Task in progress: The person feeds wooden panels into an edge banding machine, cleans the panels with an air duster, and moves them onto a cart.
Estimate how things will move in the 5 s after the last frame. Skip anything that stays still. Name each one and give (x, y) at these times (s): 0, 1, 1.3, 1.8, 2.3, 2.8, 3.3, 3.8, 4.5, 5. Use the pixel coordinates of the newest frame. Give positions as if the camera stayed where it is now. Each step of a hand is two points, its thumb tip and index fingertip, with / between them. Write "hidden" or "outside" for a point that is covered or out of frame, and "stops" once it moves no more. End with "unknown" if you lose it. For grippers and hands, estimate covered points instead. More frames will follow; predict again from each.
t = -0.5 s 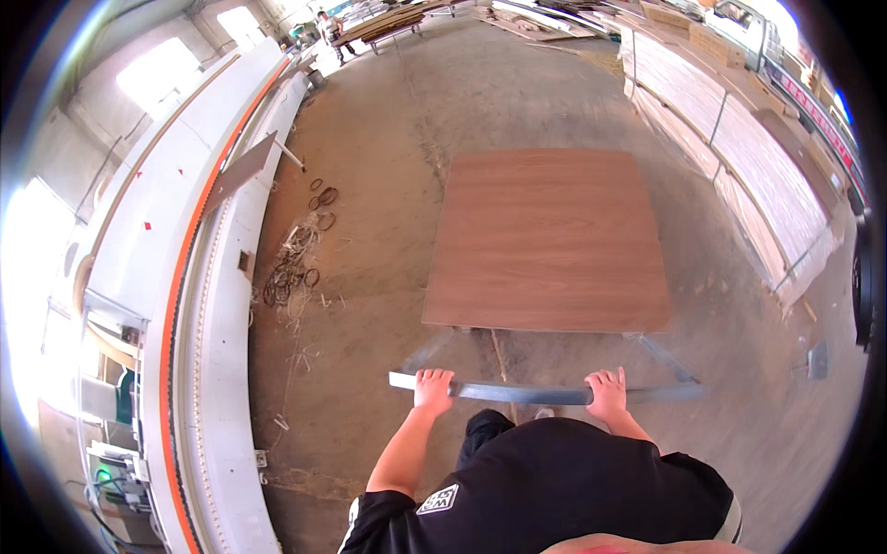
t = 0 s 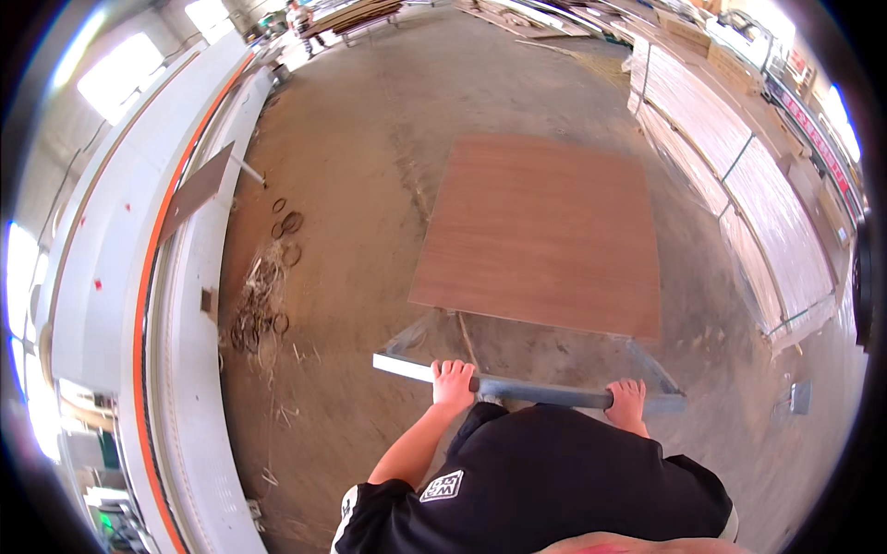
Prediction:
flat cart with brown wooden top and metal handle: (543, 233) (538, 87) (535, 68) (540, 43) (545, 28) (550, 26) (546, 20) (540, 12) (524, 5) (524, 5)
left hand: (468, 385)/(473, 368) (488, 155)/(493, 143) (482, 118)/(487, 109) (465, 106)/(462, 98) (468, 107)/(465, 111) (460, 72)/(458, 76) (464, 63)/(463, 67) (464, 48)/(463, 52) (425, 33)/(425, 35) (427, 37)/(426, 41)
right hand: (611, 404)/(611, 391) (601, 179)/(598, 171) (582, 142)/(581, 136) (528, 91)/(532, 87) (523, 60)/(526, 58) (538, 46)/(543, 43) (523, 27)/(531, 23) (499, 22)/(503, 17) (485, 30)/(488, 32) (458, 17)/(460, 17)

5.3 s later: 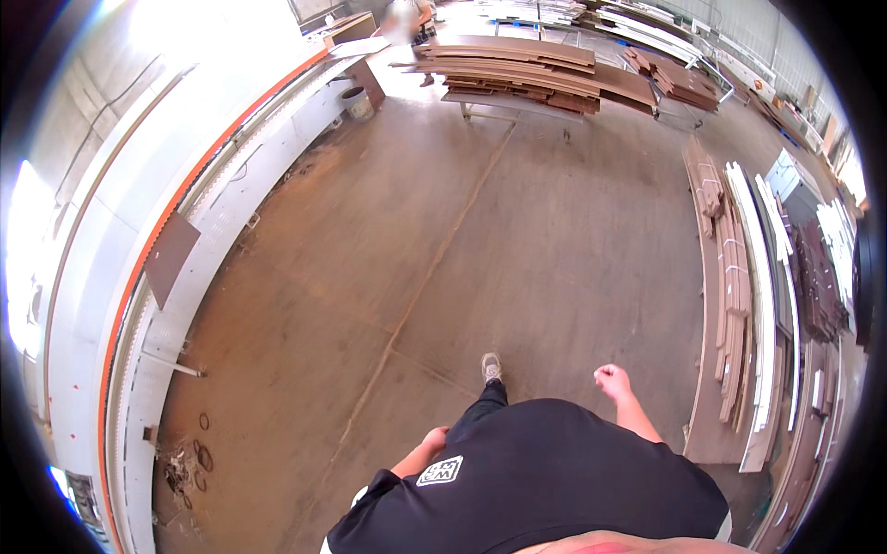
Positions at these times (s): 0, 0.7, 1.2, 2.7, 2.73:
left hand: (462, 432)/(457, 428) (484, 265)/(484, 268) (536, 248)/(532, 253) (629, 150)/(629, 154) (629, 149)/(629, 153)
right hand: (600, 374)/(601, 375) (605, 340)/(603, 344) (647, 238)/(646, 242) (712, 173)/(710, 176) (711, 171)/(709, 174)

